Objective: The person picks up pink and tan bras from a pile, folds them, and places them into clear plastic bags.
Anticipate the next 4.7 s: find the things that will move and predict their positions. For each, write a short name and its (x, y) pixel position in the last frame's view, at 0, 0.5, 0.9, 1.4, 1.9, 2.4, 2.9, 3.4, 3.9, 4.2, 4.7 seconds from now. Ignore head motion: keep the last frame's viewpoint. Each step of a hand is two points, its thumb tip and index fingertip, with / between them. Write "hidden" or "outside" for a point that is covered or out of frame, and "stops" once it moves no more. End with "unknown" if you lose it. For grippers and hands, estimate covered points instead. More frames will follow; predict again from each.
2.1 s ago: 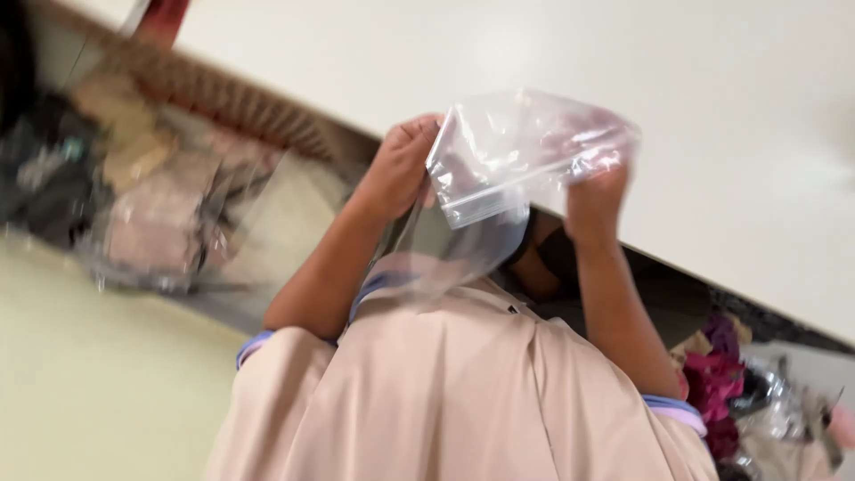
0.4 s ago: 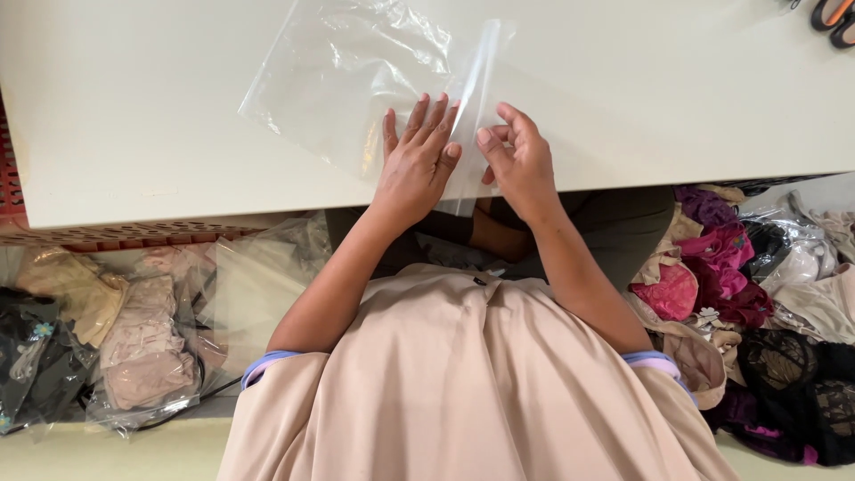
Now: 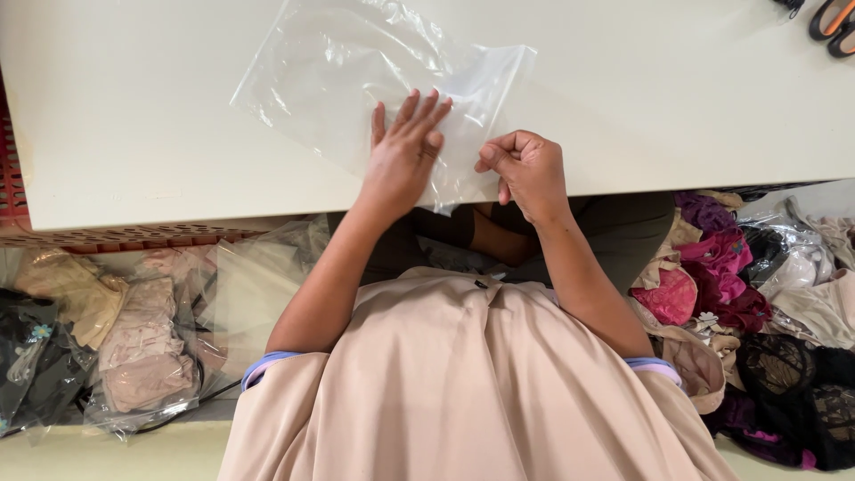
clear plastic zip bag: (381, 91) (378, 78) (424, 90) (329, 81) stops
pink lace bra with tan band: (667, 294) (667, 294) (667, 294) (666, 291) (742, 311) outside (613, 139) (577, 126) (544, 131) (555, 140) (543, 101)
left hand: (443, 135)/(449, 98) (435, 140)/(441, 104) (507, 163)/(511, 126) (581, 207)/(597, 190) (487, 169)/(460, 126) (452, 157)/(432, 132) (493, 183)/(540, 160) (457, 127)/(454, 105) (466, 123)/(430, 107) (417, 96)/(428, 93) (390, 94)/(432, 77)
right hand: (483, 147)/(486, 152) (531, 158)/(537, 167) (663, 316)/(688, 306) (657, 305)/(669, 306) (727, 315)/(740, 303) outside (756, 129)/(802, 79) (687, 104)/(698, 74) (614, 122)/(653, 92) (659, 123)/(668, 115) (601, 152)/(616, 133)

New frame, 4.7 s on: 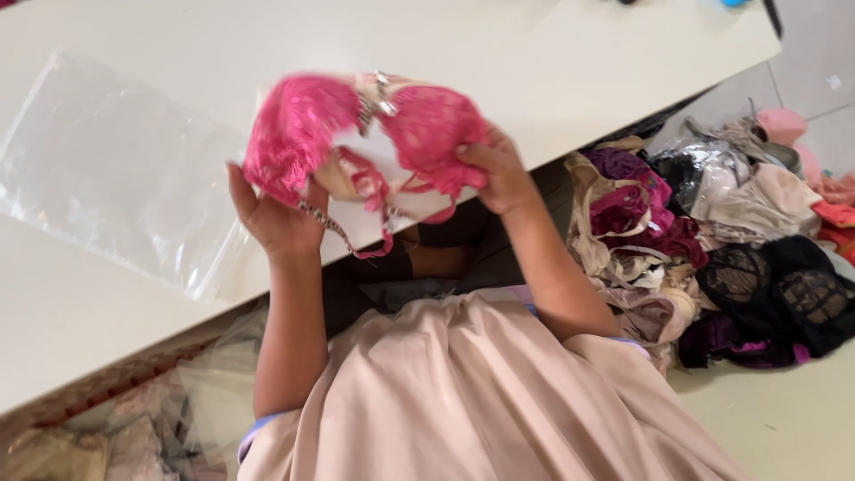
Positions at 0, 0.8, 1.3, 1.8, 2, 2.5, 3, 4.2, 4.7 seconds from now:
clear plastic zip bag: (134, 174) (134, 174) (134, 174) (134, 174) (134, 174) (134, 174) (134, 174) (134, 174) (164, 205)
pink lace bra with tan band: (367, 127) (363, 154) (373, 136) (370, 138) (369, 134) (379, 118) (387, 122) (376, 103) (390, 99)
left hand: (222, 168)/(261, 139) (272, 124)/(310, 108) (324, 124)/(363, 148) (350, 134)/(378, 139) (347, 139)/(371, 158) (370, 178)/(364, 130) (358, 130)/(372, 115) (330, 176)/(313, 149) (273, 225)/(267, 219)
right hand: (458, 149)/(464, 128) (407, 166)/(397, 128) (388, 110)/(376, 82) (366, 141)/(372, 76) (378, 145)/(375, 83) (377, 139)/(381, 74) (373, 143)/(410, 70) (390, 109)/(394, 88) (418, 59)/(437, 10)

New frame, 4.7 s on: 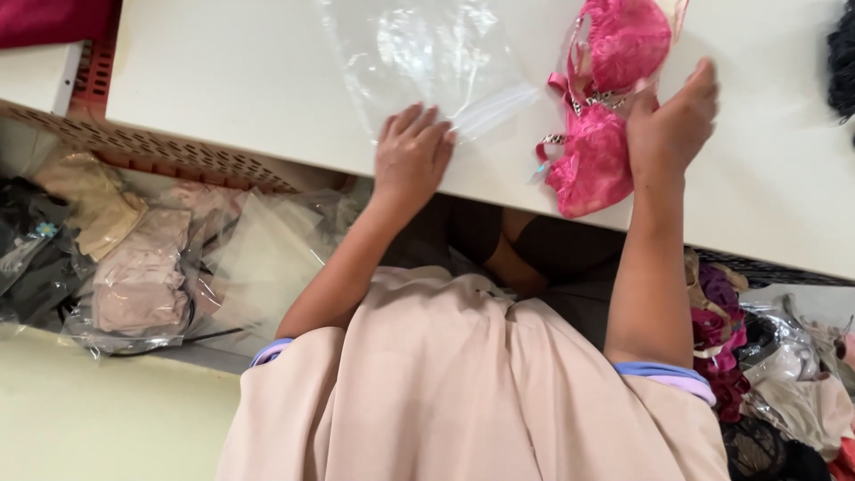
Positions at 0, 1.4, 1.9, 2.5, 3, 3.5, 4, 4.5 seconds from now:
clear plastic zip bag: (421, 53) (470, 52) (491, 62) outside (419, 4) (459, 4) (488, 8) (511, 11)
pink lace bra with tan band: (604, 104) (598, 57) (598, 57) (598, 57) (587, 79) (540, 145) (537, 148) (535, 105)
left hand: (451, 134)/(445, 126) (485, 125)/(480, 113) (487, 116)/(482, 102) (478, 124)/(476, 114) (470, 110)/(470, 100) (474, 77)/(481, 68) (517, 100)/(519, 91) (556, 141)/(555, 126)
right hand: (649, 89)/(706, 63) (458, 150)/(490, 97) (619, 60)/(651, 47) (622, 32)/(629, 33) (615, 53)/(631, 39) (566, 138)/(577, 114) (535, 127)/(539, 110) (576, 89)/(575, 82)

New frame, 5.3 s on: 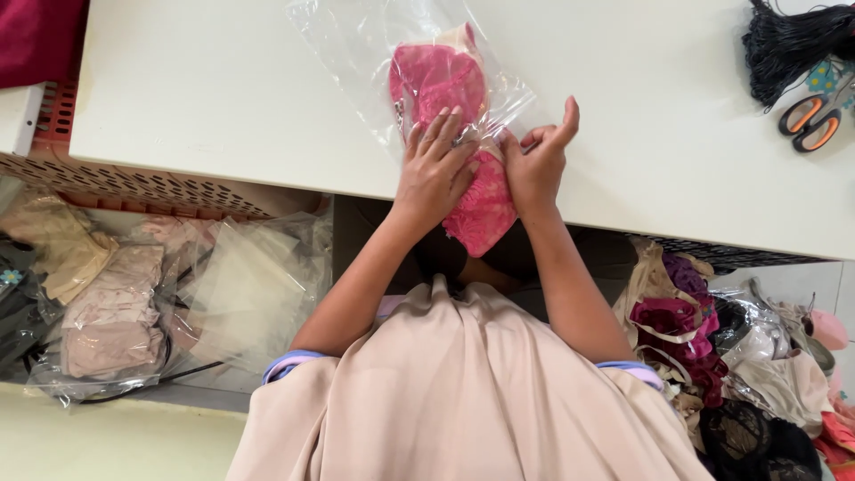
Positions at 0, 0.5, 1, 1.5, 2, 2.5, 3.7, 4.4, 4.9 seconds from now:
clear plastic zip bag: (417, 69) (410, 69) (414, 70) (429, 75) (431, 87) (426, 79) (448, 80) (459, 74) (447, 74)
pink lace bra with tan band: (457, 140) (460, 135) (459, 133) (461, 119) (454, 112) (443, 92) (449, 79) (460, 68) (456, 68)
left hand: (479, 161)/(476, 141) (488, 174)/(475, 128) (490, 179)/(478, 138) (504, 183)/(510, 148) (485, 193)/(472, 146) (476, 185)/(462, 142) (459, 177)/(454, 162) (465, 183)/(460, 163) (457, 192)/(468, 168)
right hand: (507, 137)/(571, 101) (524, 89)/(566, 76) (492, 179)/(514, 160) (510, 140)/(508, 129) (509, 172)/(540, 121) (495, 139)/(516, 122) (472, 182)/(507, 117) (462, 160)/(487, 143) (477, 75)/(475, 43)

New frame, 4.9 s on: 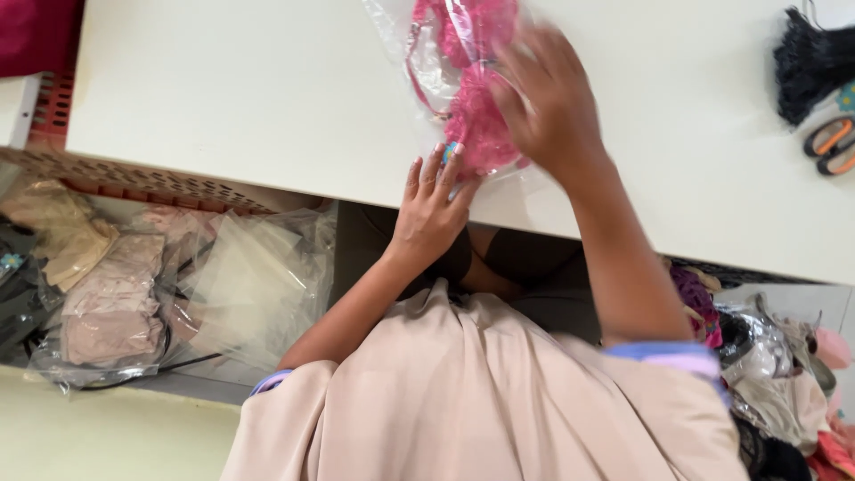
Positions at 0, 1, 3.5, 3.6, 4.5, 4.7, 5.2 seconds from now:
clear plastic zip bag: (461, 73) (456, 64) (493, 91) (493, 94) (476, 78) (481, 76) (486, 81)
pink lace bra with tan band: (473, 73) (456, 64) (491, 89) (489, 89) (474, 75) (482, 71) (486, 78)
left hand: (463, 195)/(476, 172) (477, 190)/(473, 155) (473, 74)/(434, 26) unknown
right hand: (493, 79)/(493, 44) (405, 114)/(412, 47) (516, 52)/(541, 6) (540, 53)/(560, 14) (477, 164)/(506, 118) (474, 173)/(491, 132) (478, 195)/(505, 145)

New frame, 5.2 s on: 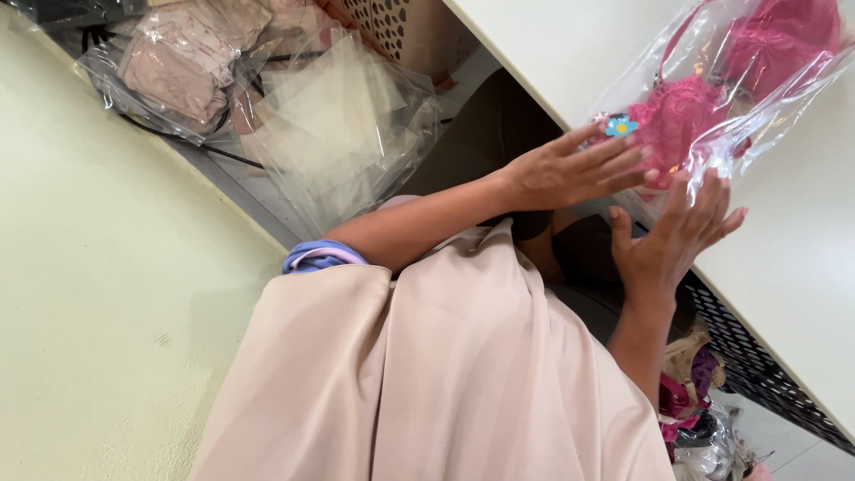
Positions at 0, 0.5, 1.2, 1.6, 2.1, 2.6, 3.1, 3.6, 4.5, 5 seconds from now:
clear plastic zip bag: (719, 94) (703, 100) (716, 105) (709, 104) (707, 100) (716, 93) (720, 89) (734, 102) (712, 108) (750, 91)
pink lace bra with tan band: (721, 91) (689, 99) (711, 107) (703, 107) (707, 100) (716, 93) (722, 86) (737, 97) (710, 107) (750, 91)
left hand: (606, 164)/(652, 170) (618, 170)/(617, 167) (615, 165)/(604, 165) (613, 165)/(612, 164) (594, 176)/(612, 164) (592, 180)/(611, 170) (595, 183)/(611, 175) (594, 186)/(613, 178) (588, 188)/(607, 181) (671, 188)/(701, 125)
right hand: (614, 200)/(680, 170) (601, 208)/(656, 167) (655, 186)/(651, 194) (646, 185)/(671, 167) (633, 116)/(664, 68) (607, 95)/(662, 26) (677, 104)/(764, 42) (698, 166)/(766, 89) (622, 204)/(704, 165) (767, 135)/(804, 80)

